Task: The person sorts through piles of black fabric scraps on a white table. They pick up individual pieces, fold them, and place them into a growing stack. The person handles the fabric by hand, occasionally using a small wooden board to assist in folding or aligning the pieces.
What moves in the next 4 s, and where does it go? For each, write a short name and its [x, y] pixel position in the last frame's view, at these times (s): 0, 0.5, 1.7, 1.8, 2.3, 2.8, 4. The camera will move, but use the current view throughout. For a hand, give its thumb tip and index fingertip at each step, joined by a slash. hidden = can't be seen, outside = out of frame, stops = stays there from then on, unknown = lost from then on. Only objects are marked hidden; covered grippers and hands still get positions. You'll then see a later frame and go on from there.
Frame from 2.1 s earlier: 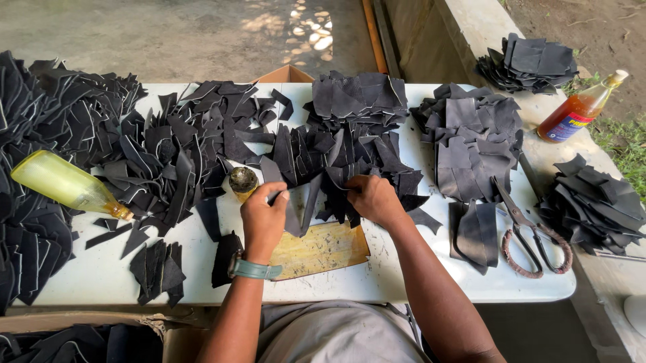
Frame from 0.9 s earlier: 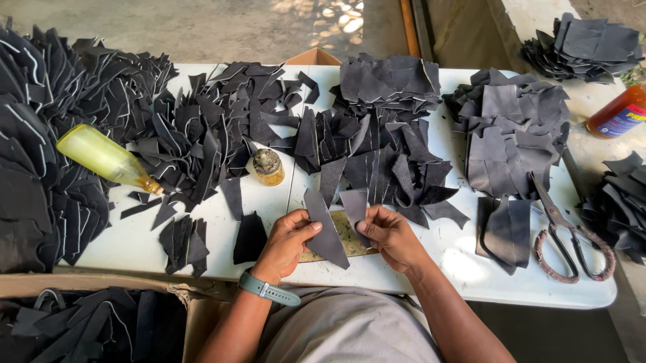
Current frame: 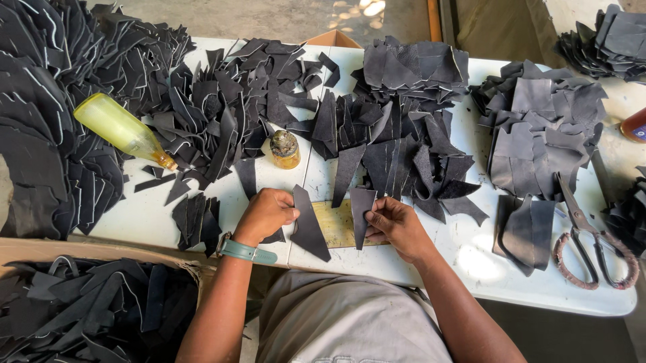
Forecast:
small tapered black fabric scrap: [361, 212] [361, 212] [324, 219] stops
left hand: [298, 212]/[296, 208] [295, 209]/[293, 196] [307, 232]/[297, 207] stops
right hand: [369, 214]/[370, 213] [369, 215]/[369, 213] [332, 217]/[339, 197] [331, 218]/[340, 198] [331, 217]/[340, 198] [328, 215]/[338, 198] [325, 238]/[339, 197]

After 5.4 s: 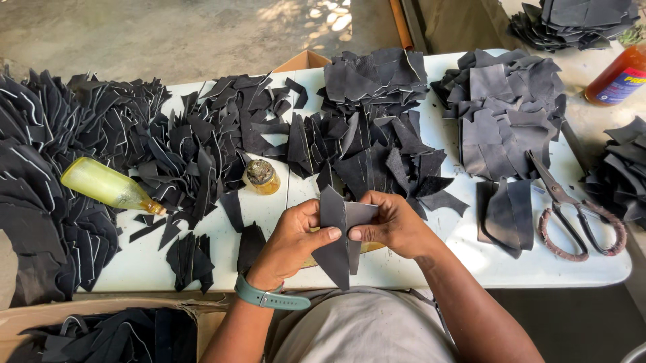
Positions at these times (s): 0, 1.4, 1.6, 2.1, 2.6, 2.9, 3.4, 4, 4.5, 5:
long angular black fabric scrap: [332, 237] [339, 242] [338, 243] [338, 242] [342, 246] [346, 223] [346, 215] [353, 222] [354, 215] [343, 205]
small tapered black fabric scrap: [358, 222] [363, 230] [362, 232] [362, 234] [360, 238] [374, 212] [372, 210] [385, 217] [383, 211] [370, 201]
left hand: [338, 234]/[343, 215] [345, 218]/[346, 216] [342, 213]/[348, 216] [343, 213]/[341, 222] [347, 206]/[333, 217] [355, 239]/[360, 227] [352, 224]/[355, 216] [358, 229]/[361, 222] [361, 222]/[360, 219] [352, 213]/[354, 209]
right hand: [351, 234]/[357, 221] [365, 221]/[361, 208] [361, 218]/[360, 211] [361, 218]/[360, 212] [356, 219]/[361, 213] [369, 210]/[373, 194] [377, 222]/[379, 212] [378, 232]/[372, 221] [374, 225]/[368, 215] [369, 224]/[365, 209]

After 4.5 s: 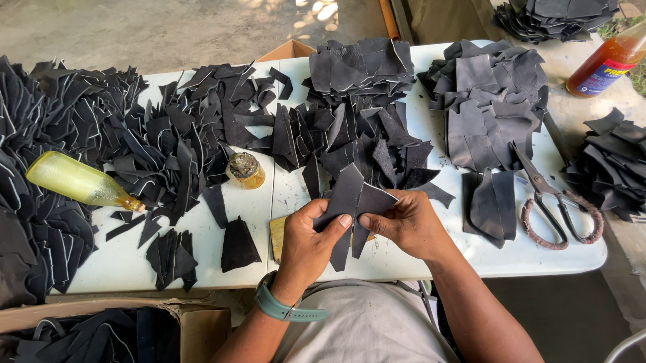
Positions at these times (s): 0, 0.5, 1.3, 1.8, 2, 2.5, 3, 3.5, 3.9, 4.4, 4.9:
long angular black fabric scrap: [342, 210] [331, 200] [339, 211] [341, 203] [341, 202] [341, 197] [337, 197] [340, 199] [332, 203] [297, 246] [293, 245]
small tapered black fabric scrap: [371, 206] [358, 196] [368, 210] [371, 203] [371, 202] [372, 196] [369, 195] [368, 194] [359, 207] [306, 225] [299, 224]
left hand: [349, 217]/[348, 214] [340, 208]/[342, 203] [345, 229]/[339, 202] [346, 222]/[332, 196] [346, 220]/[333, 196] [345, 229]/[331, 192] [343, 226]/[330, 194] [347, 220]/[346, 207] [345, 219]/[337, 206] [294, 239]/[285, 217] [295, 244]/[276, 213]
right hand: [362, 220]/[356, 210] [357, 219]/[353, 203] [370, 237]/[368, 237] [363, 230]/[367, 234] [362, 228]/[362, 230] [364, 232]/[365, 226] [360, 226]/[366, 224] [363, 224]/[370, 226] [351, 227]/[348, 216] [329, 260]/[320, 228] [318, 267]/[308, 223]

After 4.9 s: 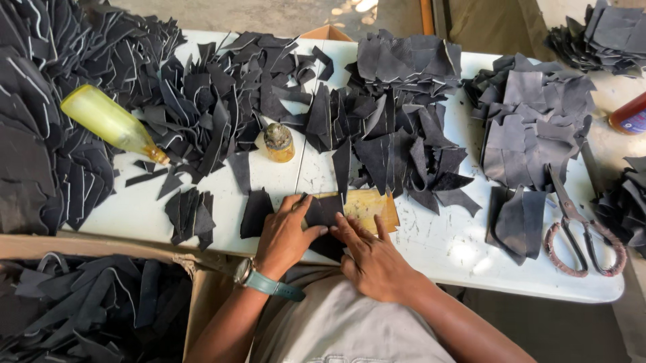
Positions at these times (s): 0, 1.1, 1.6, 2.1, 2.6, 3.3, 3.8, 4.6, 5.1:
long angular black fabric scrap: [321, 230] [311, 214] [311, 219] [314, 223] [320, 219] [315, 217] [318, 217] [329, 221] [350, 220]
small tapered black fabric scrap: [330, 210] [328, 200] [326, 207] [328, 207] [332, 207] [333, 202] [334, 207] [346, 205] [367, 198]
left hand: [322, 229]/[307, 195] [313, 226]/[306, 193] [308, 226]/[306, 194] [316, 229]/[302, 194] [321, 227]/[302, 192] [318, 210]/[307, 180] [318, 212]/[311, 190] [318, 204]/[310, 176] [353, 202]/[354, 198]
right hand: [345, 256]/[340, 210] [319, 235]/[324, 195] [316, 238]/[321, 199] [327, 248]/[327, 209] [339, 270]/[337, 224] [335, 230]/[323, 190] [341, 230]/[322, 186] [362, 222]/[368, 192] [365, 210]/[380, 217]

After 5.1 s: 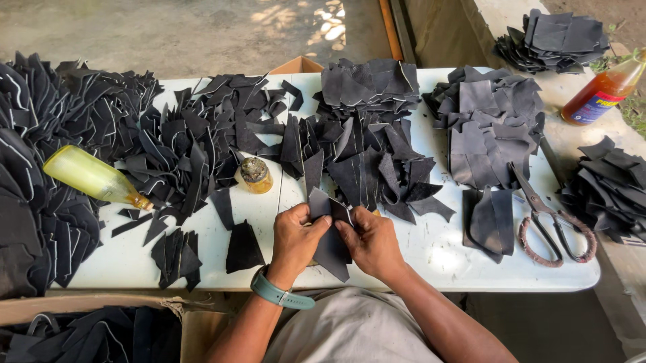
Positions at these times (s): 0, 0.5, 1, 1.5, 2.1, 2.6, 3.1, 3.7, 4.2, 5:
long angular black fabric scrap: [328, 238] [338, 224] [351, 211] [471, 208] [484, 225] stops
small tapered black fabric scrap: [341, 216] [360, 213] [374, 215] [497, 201] [504, 216] stops
wide triangular black fabric scrap: hidden hidden hidden hidden hidden [355, 175] [315, 139] [314, 169] [304, 176] [302, 174]
left hand: [329, 221]/[330, 217] [347, 248]/[344, 224] [364, 237]/[357, 217] [368, 242]/[359, 218] [336, 211]/[327, 198] [360, 191]/[352, 177] [300, 154]/[296, 142] [316, 188]/[300, 166] [308, 193]/[306, 178] [305, 189]/[303, 176]
right hand: [343, 228]/[358, 233] [362, 246]/[360, 238] [368, 238]/[370, 236] [503, 212]/[504, 203] [418, 205]/[421, 195] [369, 207]/[369, 186] [373, 211]/[371, 190] [347, 193]/[364, 167] [356, 191]/[367, 169] [375, 189]/[368, 165]

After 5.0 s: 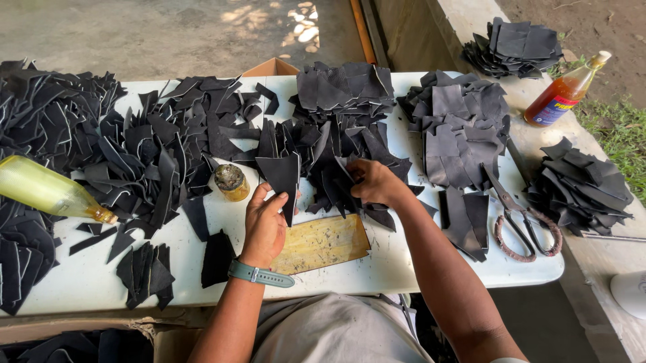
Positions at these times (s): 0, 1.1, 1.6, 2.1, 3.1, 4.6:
wide triangular black fabric scrap: [282, 179] [332, 178] [311, 181] [304, 214] [274, 258] [273, 256]
narrow triangular black fabric scrap: [348, 176] [401, 154] [390, 166] [337, 218] [320, 227] [290, 239]
left hand: [285, 195]/[282, 182] [342, 197]/[319, 171] [310, 197]/[305, 184] [301, 209]/[294, 190] [265, 247]/[254, 231] [279, 263]/[265, 240]
right hand: [356, 192]/[348, 169] [399, 161]/[402, 157] [395, 165]/[391, 163] [336, 218]/[331, 218] [331, 224]/[328, 220] [298, 232]/[298, 224]

